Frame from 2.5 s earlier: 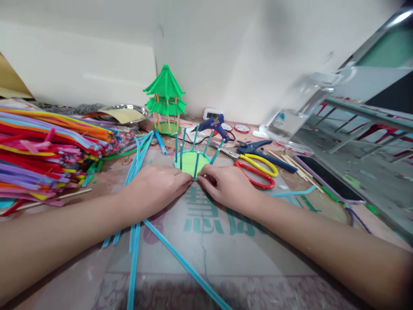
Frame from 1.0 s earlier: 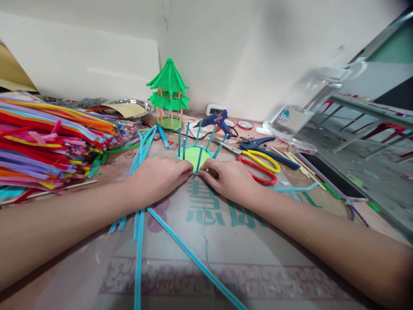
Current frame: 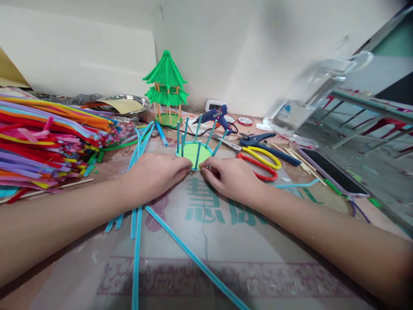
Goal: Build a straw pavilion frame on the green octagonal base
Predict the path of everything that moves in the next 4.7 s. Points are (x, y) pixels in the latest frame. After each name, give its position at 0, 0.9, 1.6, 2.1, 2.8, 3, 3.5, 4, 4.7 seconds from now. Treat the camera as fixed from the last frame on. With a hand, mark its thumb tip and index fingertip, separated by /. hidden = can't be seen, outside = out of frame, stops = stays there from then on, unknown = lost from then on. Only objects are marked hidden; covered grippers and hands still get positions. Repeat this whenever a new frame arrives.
left hand: (187, 170)/(186, 168) (188, 170)/(183, 171) (186, 170)/(184, 167) (186, 171)/(184, 170) (187, 171)/(185, 169) (187, 170)/(188, 167) (187, 170)/(186, 169) (190, 174)/(189, 173) (190, 176)/(193, 174)
right hand: (203, 170)/(201, 168) (209, 164)/(199, 136) (204, 170)/(201, 169) (204, 170)/(201, 168) (201, 174)/(198, 174) (202, 174)/(198, 173) (204, 169)/(202, 168) stops

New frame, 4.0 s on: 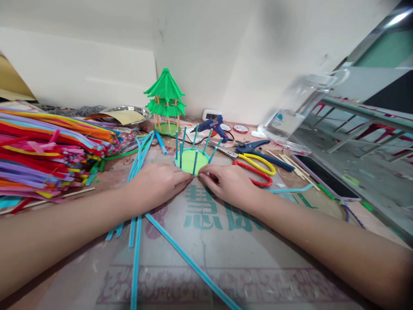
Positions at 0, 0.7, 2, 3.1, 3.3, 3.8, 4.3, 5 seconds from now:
green octagonal base with blue posts: (192, 161) (193, 161) (193, 161) (193, 161) (194, 161) (195, 165) (194, 167) (196, 170)
left hand: (189, 181)/(188, 180) (188, 183)/(191, 181) (186, 178)/(187, 176) (186, 176)/(185, 175) (180, 167)/(178, 166) (187, 171)/(185, 175) (189, 175)/(186, 177) (190, 182)/(183, 139)
right hand: (201, 176)/(199, 175) (200, 176)/(199, 175) (200, 178)/(198, 177) (202, 175)/(208, 179) (211, 166)/(219, 174) (211, 167)/(212, 164) (204, 169)/(206, 174) (217, 161)/(215, 139)

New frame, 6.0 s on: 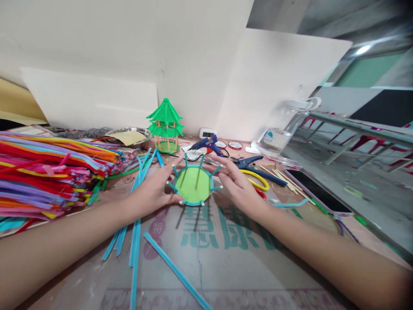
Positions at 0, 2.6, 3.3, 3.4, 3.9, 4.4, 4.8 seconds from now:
short bent light-blue pipe cleaner: (286, 205) hidden (234, 161) (226, 159) (213, 167) (209, 165) (208, 167)
left hand: (185, 197)/(184, 157) (173, 175)/(173, 172) (193, 176)/(190, 184) (191, 178)/(189, 184) (192, 181)/(192, 183) (190, 174)/(193, 164) (187, 175)/(194, 169)

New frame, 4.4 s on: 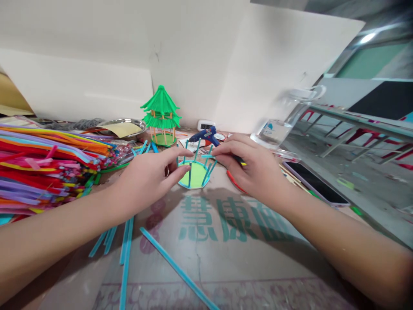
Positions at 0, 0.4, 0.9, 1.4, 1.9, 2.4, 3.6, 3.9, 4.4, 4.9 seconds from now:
short bent light-blue pipe cleaner: (208, 157) (206, 159) (203, 162) (206, 161) (207, 163) (209, 158) (234, 149) (233, 152) (229, 158) (236, 149)
left hand: (188, 167)/(190, 156) (184, 167)/(191, 161) (193, 162)/(194, 165) (195, 162)/(195, 166) (195, 162)/(195, 164) (187, 159)/(192, 156) (188, 164)/(193, 156) (179, 166)/(195, 168) (181, 169)/(199, 163) (175, 155)/(188, 151)
right hand: (218, 154)/(212, 159) (217, 155)/(213, 160) (213, 160)/(205, 164) (218, 160)/(212, 161) (222, 162)/(215, 164) (221, 156)/(214, 158) (219, 157)/(214, 155) (221, 157)/(216, 161) (219, 162)/(211, 166) (225, 154)/(216, 156)

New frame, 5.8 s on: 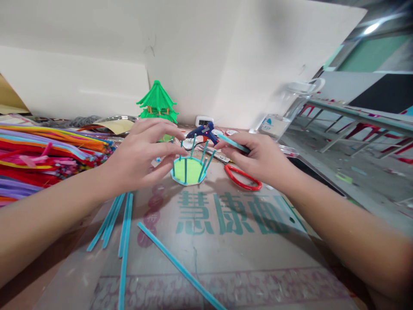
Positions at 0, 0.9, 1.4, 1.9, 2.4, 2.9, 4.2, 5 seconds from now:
short bent light-blue pipe cleaner: (232, 143) (218, 152) (221, 135) (203, 152) (198, 157) (196, 154) (194, 158) (194, 158)
left hand: (174, 156)/(188, 154) (188, 179)/(180, 133) (180, 156)/(174, 120) (183, 155)/(190, 153) (183, 158)/(187, 156) (176, 155)/(184, 154) (178, 160)/(186, 154) (176, 159)/(184, 156)
right hand: (224, 149)/(214, 152) (204, 174)/(201, 156) (221, 141)/(212, 134) (219, 155)/(207, 155) (212, 157)/(202, 157) (211, 155)/(203, 155) (210, 158)/(203, 159) (210, 158)/(203, 159)

